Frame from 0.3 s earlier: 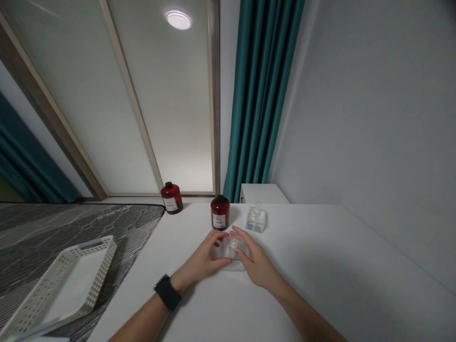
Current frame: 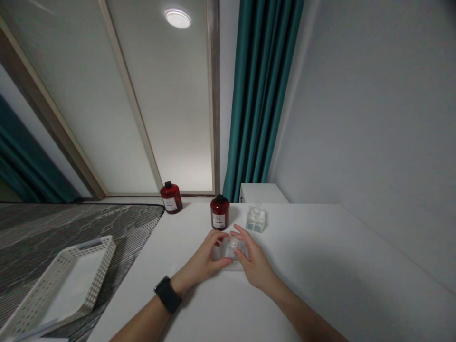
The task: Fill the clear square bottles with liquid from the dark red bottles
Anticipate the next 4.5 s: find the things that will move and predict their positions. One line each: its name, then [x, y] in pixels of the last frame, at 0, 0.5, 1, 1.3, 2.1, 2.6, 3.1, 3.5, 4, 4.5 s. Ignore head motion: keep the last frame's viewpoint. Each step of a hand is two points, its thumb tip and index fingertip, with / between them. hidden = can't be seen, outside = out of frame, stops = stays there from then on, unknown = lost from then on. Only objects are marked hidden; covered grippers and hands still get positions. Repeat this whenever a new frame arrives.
clear square bottle with pump: [230, 254] [231, 254] [231, 254] [221, 251] [200, 222] [202, 224] [201, 235] [204, 232] stops
dark red bottle with white label: [171, 199] [171, 199] [171, 199] [171, 199] [171, 199] [171, 199] [171, 199] [171, 199] [171, 199] [167, 208]
small black screw cap: [168, 184] [168, 184] [168, 184] [168, 184] [168, 184] [168, 184] [168, 184] [168, 184] [168, 185] [156, 189]
left hand: [230, 259]/[232, 236] [230, 260]/[231, 237] [230, 260]/[231, 238] [216, 259]/[220, 235] [195, 229]/[194, 213] [198, 231]/[195, 215] [192, 245]/[194, 225] [175, 214]/[175, 210] [178, 195]/[167, 186] [167, 202]/[156, 192]
right hand: [233, 249]/[233, 227] [235, 250]/[232, 227] [235, 249]/[237, 225] [235, 255]/[238, 225] [236, 257]/[233, 231] [231, 237]/[230, 219] [218, 221]/[224, 201] [219, 221]/[224, 205] [223, 220]/[225, 205] [229, 216]/[226, 211]

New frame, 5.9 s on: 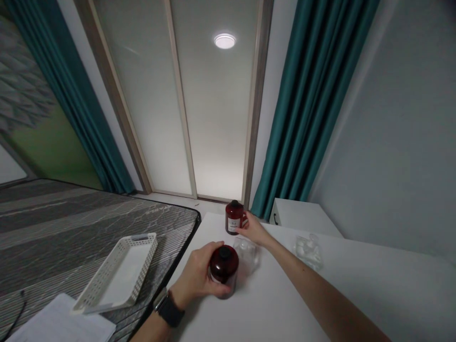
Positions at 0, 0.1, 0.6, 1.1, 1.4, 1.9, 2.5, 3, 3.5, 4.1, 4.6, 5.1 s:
clear square bottle with pump: [247, 255] [247, 255] [247, 255] [247, 255] [247, 255] [247, 255] [247, 255] [247, 255] [247, 255] [247, 255] [250, 255] [278, 273]
dark red bottle with white label: [234, 218] [233, 218] [222, 216] [213, 211] stops
left hand: [230, 291]/[226, 247] [222, 287]/[224, 245] [209, 228]/[208, 222] [207, 227]/[206, 219] [205, 226]/[204, 218] [204, 225]/[205, 217] [203, 225]/[205, 217] [203, 224]/[205, 217] [202, 223]/[205, 223] [221, 256]/[225, 237] [229, 284]/[224, 242] [234, 275]/[227, 240]
right hand: [235, 230]/[238, 215] [234, 230]/[236, 215] [225, 228]/[225, 215] [216, 227]/[217, 210] [213, 225]/[215, 210] [212, 225]/[213, 210] [214, 224]/[211, 208] [212, 225]/[211, 209] [221, 221]/[218, 213] [244, 235]/[237, 230] [248, 269]/[247, 241] [280, 288]/[282, 253]

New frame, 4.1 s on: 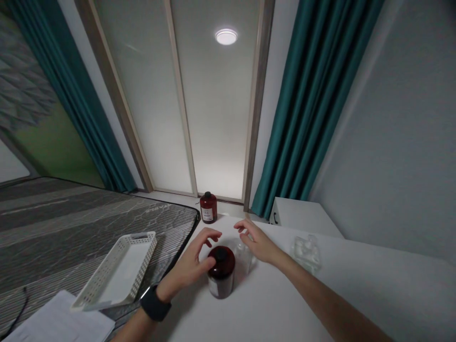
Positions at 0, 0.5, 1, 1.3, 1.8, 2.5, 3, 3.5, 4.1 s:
clear square bottle with pump: [244, 256] [247, 255] [274, 273] [276, 291] [278, 310] [259, 243] [251, 245] stops
dark red bottle with white label: [221, 271] [220, 270] [225, 267] [235, 258] [241, 253] [257, 295] [262, 287] [262, 274] [265, 257]
clear square bottle: [306, 253] [306, 253] [306, 253] [306, 253] [306, 253] [306, 253] [306, 253] [305, 255] [281, 300]
clear pump head with tube: [311, 241] [311, 241] [311, 241] [311, 241] [311, 241] [311, 241] [311, 241] [307, 242] [282, 285]
small black screw cap: [222, 255] [221, 253] [225, 249] [236, 240] [242, 235] [259, 277] [265, 268] [264, 255] [267, 239]
left hand: [216, 258]/[222, 238] [225, 285]/[221, 242] [230, 275]/[224, 241] [241, 266]/[234, 233] [245, 259]/[240, 234] [261, 323]/[260, 274] [261, 307]/[262, 262] [261, 283]/[258, 253] [255, 280]/[255, 283]
right hand: [241, 236]/[234, 230] [246, 270]/[245, 242] [277, 289]/[280, 254] [282, 308]/[282, 260] [283, 329]/[274, 272] [258, 254]/[262, 230] [285, 263]/[278, 258] [303, 262]/[310, 243] [283, 324]/[278, 269]

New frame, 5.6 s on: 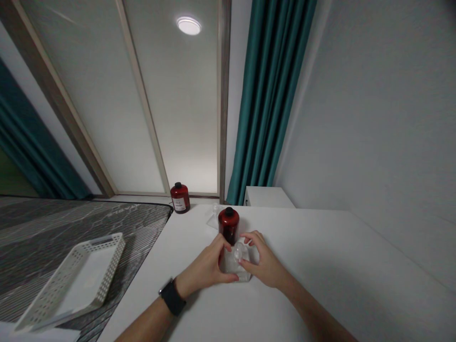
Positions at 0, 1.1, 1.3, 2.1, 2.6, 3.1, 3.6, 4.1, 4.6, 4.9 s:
clear pump head with tube: [242, 248] [238, 250] [239, 249] [239, 247] [244, 245] [258, 236] [256, 237] [274, 225] [261, 231] [256, 236]
right hand: [244, 260]/[239, 238] [236, 263]/[239, 228] [241, 264]/[240, 227] [242, 261]/[239, 242] [240, 251]/[236, 241] [251, 238]/[251, 232] [255, 233]/[252, 232] [275, 221]/[277, 215] [262, 229]/[265, 217] [253, 238]/[258, 222]

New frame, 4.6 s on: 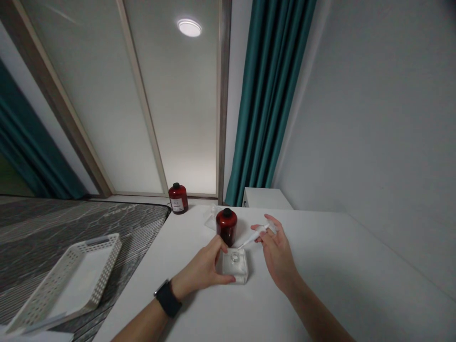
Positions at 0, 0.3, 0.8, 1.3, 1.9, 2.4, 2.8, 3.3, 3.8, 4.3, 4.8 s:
dark red bottle with white label: [227, 227] [227, 227] [227, 227] [227, 227] [227, 227] [226, 227] [225, 228] [214, 245] stops
clear square bottle: [234, 266] [235, 265] [236, 264] [236, 264] [236, 264] [235, 266] [240, 266] [247, 262] stops
clear pump head with tube: [259, 232] [253, 237] [271, 227] [268, 229] stops
small black screw cap: [227, 212] [227, 212] [227, 212] [227, 212] [227, 212] [227, 213] [225, 213] [216, 230] [221, 231] [223, 239] [221, 238]
left hand: [232, 279]/[226, 255] [232, 279]/[225, 257] [228, 275]/[225, 254] [229, 275]/[225, 255] [231, 268]/[227, 254] [221, 228]/[218, 215] [228, 231]/[224, 212] [220, 247]/[214, 221] [222, 252]/[215, 231] [221, 258]/[215, 234] [219, 254]/[214, 235]
right hand: [259, 231]/[263, 218] [250, 239]/[256, 223] [267, 225]/[271, 223] [269, 233]/[269, 229] [242, 274]/[236, 246] [237, 288]/[233, 250] [246, 285]/[239, 255] [251, 240]/[245, 231] [213, 229]/[217, 230] [222, 239]/[219, 236] [225, 246]/[215, 234]

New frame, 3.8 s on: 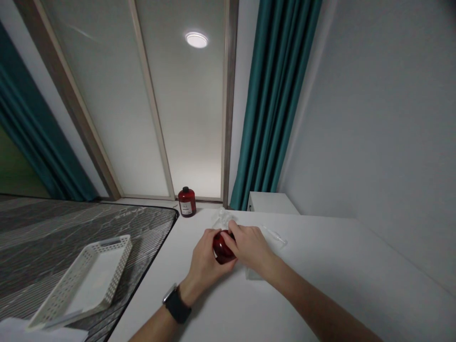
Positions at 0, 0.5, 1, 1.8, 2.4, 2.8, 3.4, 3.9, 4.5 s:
dark red bottle with white label: [224, 247] [224, 249] [224, 248] [223, 248] [212, 242] [213, 242] [214, 243] [217, 244] [223, 248]
clear square bottle: [254, 270] [254, 270] [254, 270] [254, 270] [254, 270] [254, 270] [254, 270] [258, 261] [256, 261]
small black screw cap: [231, 235] [233, 242] [232, 241] [233, 240] [243, 221] [238, 221] [238, 224] stops
left hand: [232, 254]/[225, 234] [230, 261]/[225, 237] [229, 257]/[224, 238] [228, 258]/[224, 238] [219, 245]/[212, 228] [220, 246]/[213, 228] [221, 248]/[216, 228] [224, 251]/[218, 229] [228, 261]/[225, 232]
right hand: [223, 232]/[226, 233] [232, 242]/[229, 239] [235, 249]/[226, 237] [231, 244]/[226, 244] [242, 224]/[241, 222] [237, 225]/[235, 224] [250, 220]/[246, 222] [253, 274]/[260, 238] [249, 274]/[256, 251]

